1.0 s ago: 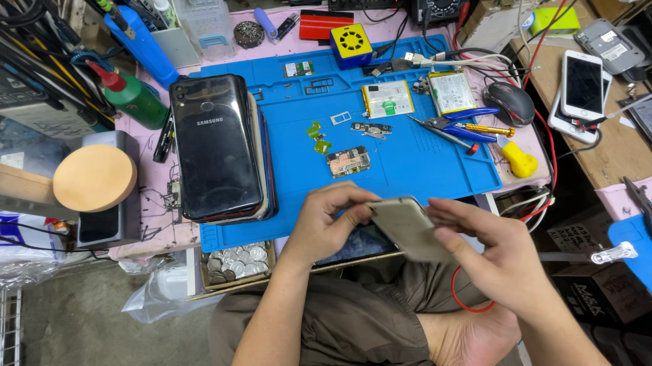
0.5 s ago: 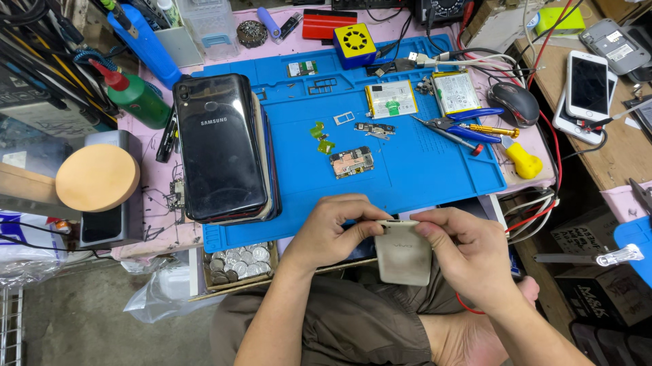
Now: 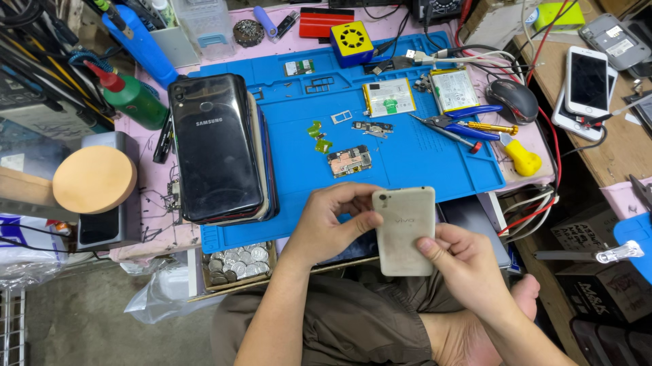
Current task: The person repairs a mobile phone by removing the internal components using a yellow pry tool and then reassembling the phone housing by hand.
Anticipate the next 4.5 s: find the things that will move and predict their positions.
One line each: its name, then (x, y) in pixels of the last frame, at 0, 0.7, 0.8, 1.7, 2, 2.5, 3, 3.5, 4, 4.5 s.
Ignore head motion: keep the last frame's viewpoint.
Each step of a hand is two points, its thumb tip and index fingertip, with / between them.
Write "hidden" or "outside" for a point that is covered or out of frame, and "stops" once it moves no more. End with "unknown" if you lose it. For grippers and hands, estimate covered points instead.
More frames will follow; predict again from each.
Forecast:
pale gold smartphone: (405, 232) (406, 240) (403, 244) (432, 220) (428, 229) (436, 243) (434, 247) (436, 205) (407, 249) (399, 217)
left hand: (381, 218)/(382, 197) (394, 234)/(390, 222) (391, 240)/(382, 233) (425, 242)/(421, 216) (415, 242)/(422, 220) (404, 258)/(443, 245) (411, 265)/(447, 252) (432, 246)/(422, 218) (399, 234)/(404, 203) (379, 215)/(375, 203)
right hand: (422, 241)/(410, 231) (430, 223)/(418, 213) (430, 224)/(419, 210) (478, 184)/(459, 187) (472, 203)/(459, 196) (466, 239)/(463, 230) (460, 249)/(470, 234) (447, 254)/(445, 191) (421, 269)/(403, 237) (441, 227)/(431, 206)

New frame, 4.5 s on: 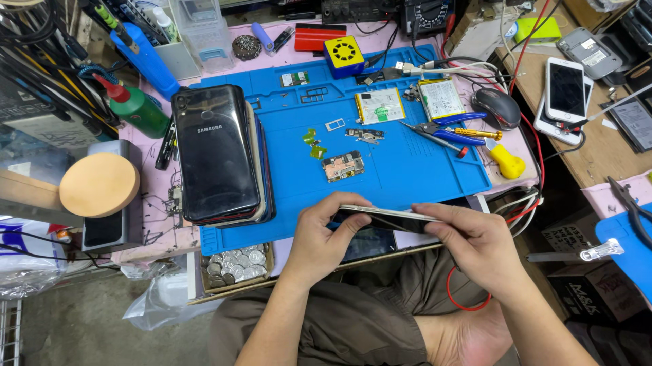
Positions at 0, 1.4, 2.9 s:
pale gold smartphone: (391, 219) (380, 208) (344, 322)
left hand: (371, 216)/(367, 205) (365, 208)/(354, 195) (325, 315)/(311, 283)
right hand: (432, 227)/(421, 207) (420, 219)/(413, 202) (447, 273)/(471, 232)

